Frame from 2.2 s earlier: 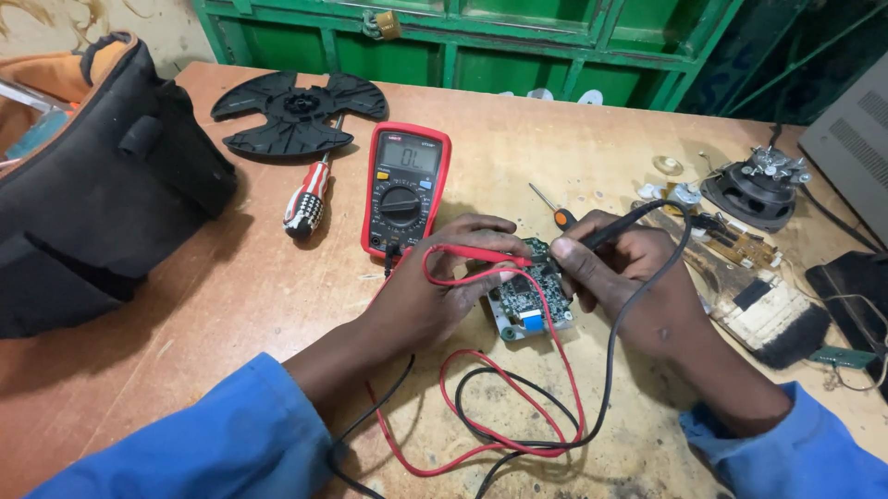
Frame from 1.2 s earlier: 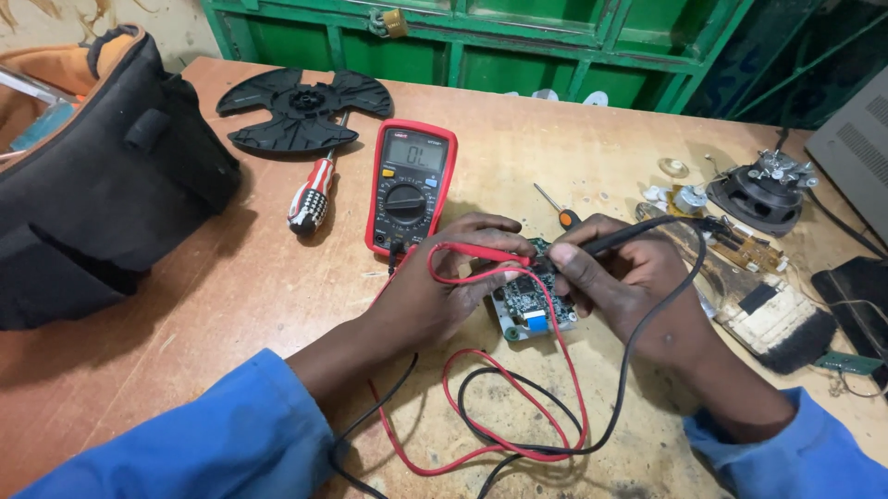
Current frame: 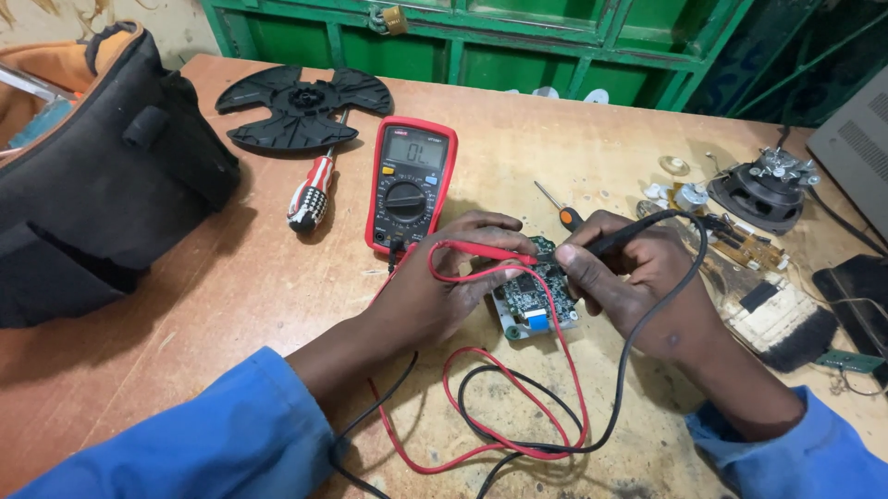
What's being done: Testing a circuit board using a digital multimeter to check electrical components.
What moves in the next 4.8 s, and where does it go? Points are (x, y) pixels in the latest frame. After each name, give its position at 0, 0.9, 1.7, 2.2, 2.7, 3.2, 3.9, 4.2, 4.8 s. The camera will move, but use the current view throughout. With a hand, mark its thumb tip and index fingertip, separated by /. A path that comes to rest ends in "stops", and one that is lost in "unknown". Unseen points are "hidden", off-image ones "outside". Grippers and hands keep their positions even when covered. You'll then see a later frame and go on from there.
right hand: (561, 249)/(566, 269) (553, 260)/(555, 277) (556, 255)/(564, 275) (562, 244)/(566, 265) (561, 238)/(560, 258) (555, 240)/(548, 259) (547, 253)/(545, 272) (545, 259)/(547, 280) (555, 252)/(556, 276)

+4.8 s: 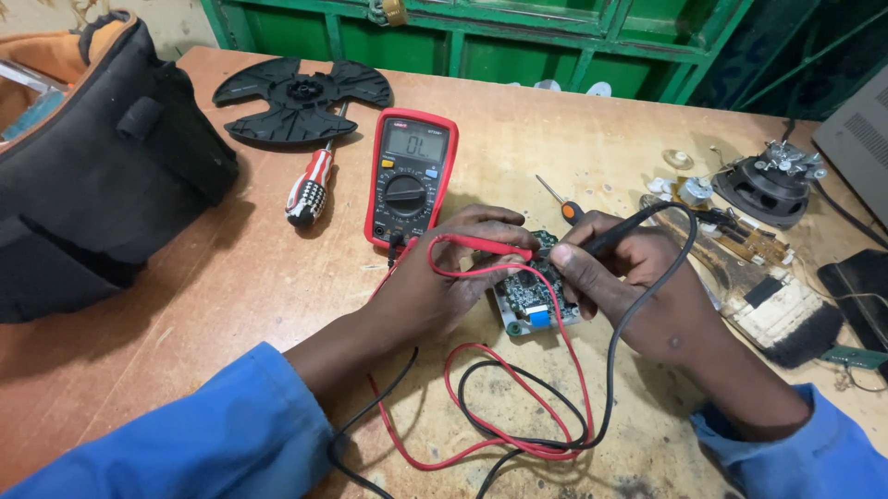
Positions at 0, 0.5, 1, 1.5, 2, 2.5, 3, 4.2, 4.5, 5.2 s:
right hand: (557, 246)/(557, 271) (567, 240)/(569, 264) (567, 233)/(565, 256) (565, 231)/(561, 256) (559, 233)/(556, 254) (556, 240)/(549, 257) (552, 246)/(551, 265) (567, 241)/(566, 267) stops

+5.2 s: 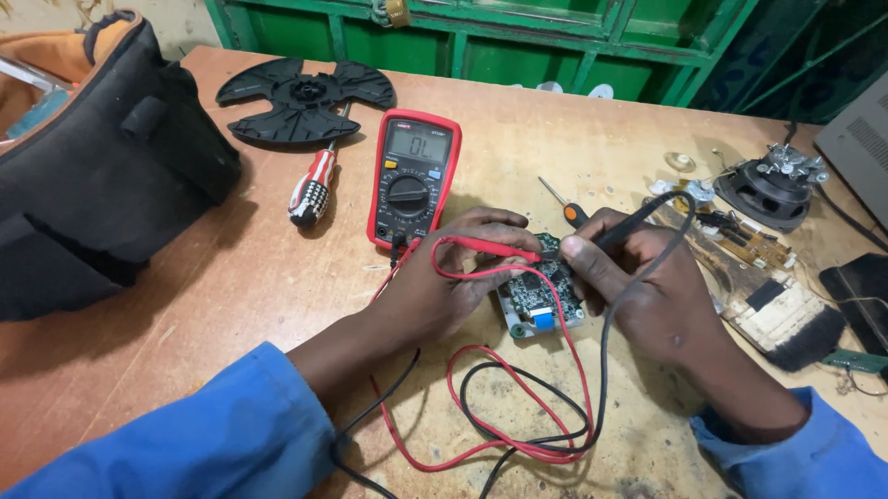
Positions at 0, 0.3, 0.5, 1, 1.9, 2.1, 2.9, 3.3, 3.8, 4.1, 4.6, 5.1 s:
black multimeter test probe: (619, 230) (612, 231) (611, 230) (618, 225) (615, 245) (615, 244) (611, 248) (615, 238) (622, 229) (619, 232) stops
left hand: (525, 262)/(540, 237) (524, 262)/(538, 239) (525, 262)/(537, 239) (526, 262)/(538, 239) (523, 263)/(538, 239) (523, 262)/(537, 240) (525, 264)/(536, 238) (525, 266)/(534, 239) (524, 264)/(544, 255) stops
right hand: (571, 237)/(569, 267) (563, 236)/(559, 258) (565, 234)/(561, 253) (570, 232)/(571, 259) (570, 245)/(572, 275) (569, 247)/(574, 276) (558, 254)/(560, 278) (562, 249)/(566, 272) (577, 233)/(584, 276) (578, 231)/(563, 258) (574, 236)/(560, 261) (568, 239)/(563, 267)

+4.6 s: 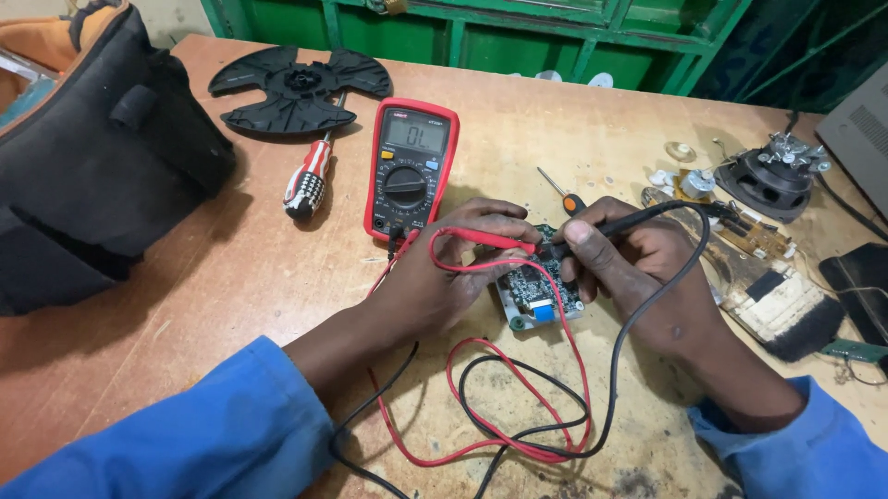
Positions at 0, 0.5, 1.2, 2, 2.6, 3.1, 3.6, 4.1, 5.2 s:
right hand: (573, 227)/(558, 253) (567, 230)/(561, 258) (557, 242)/(557, 255) (564, 237)/(570, 252) (557, 238)/(562, 249) (560, 232)/(562, 249) (556, 236)/(560, 254) (563, 231)/(565, 248) (571, 224)/(571, 240)

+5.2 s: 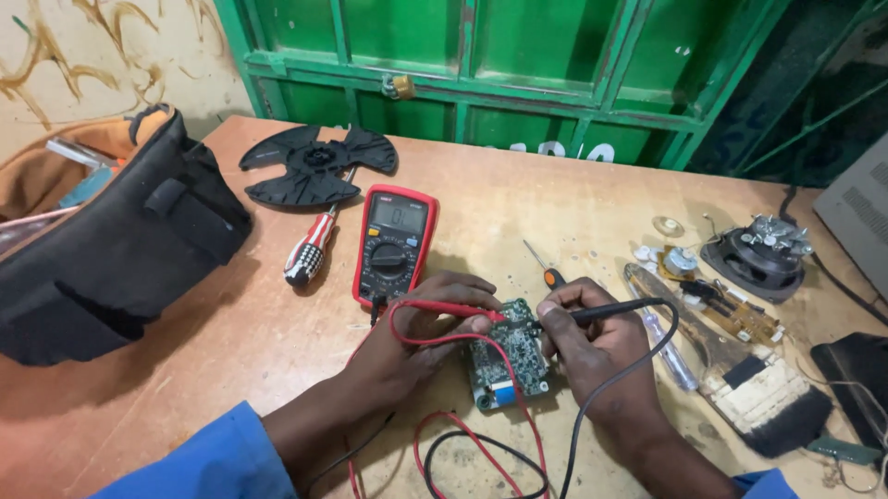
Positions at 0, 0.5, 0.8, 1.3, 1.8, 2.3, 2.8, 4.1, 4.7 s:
black multimeter test probe: (599, 310) (596, 309) (594, 309) (592, 307) (591, 307) (591, 303) (589, 302) (584, 305) (577, 311)
right hand: (542, 303)/(542, 318) (540, 305)/(538, 319) (540, 305)/(538, 320) (538, 304)/(538, 322) (536, 305)/(535, 318) (537, 304)/(535, 317) (537, 302)/(536, 315) (531, 306)/(533, 327) (530, 308)/(509, 332)

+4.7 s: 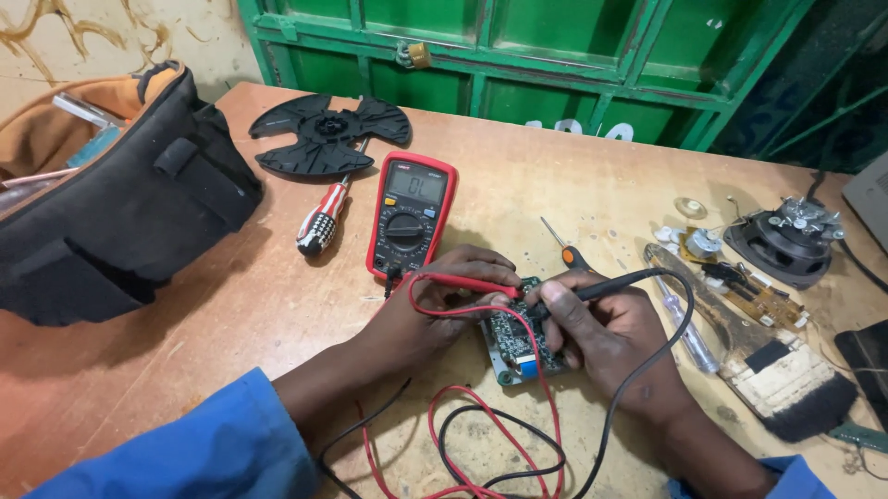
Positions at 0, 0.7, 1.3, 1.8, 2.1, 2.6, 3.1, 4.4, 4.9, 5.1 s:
black multimeter test probe: (598, 290) (594, 288) (582, 314) (583, 313) (588, 303) (600, 283) (604, 274) (600, 279) (592, 285) (591, 284)
right hand: (549, 285)/(526, 310) (543, 287)/(526, 316) (530, 317)/(520, 313) (530, 316)/(525, 330) (535, 309)/(532, 332) (542, 294)/(545, 325) (549, 278)/(550, 299) (544, 282)/(544, 309) (538, 294)/(543, 323) (539, 294)/(548, 329)

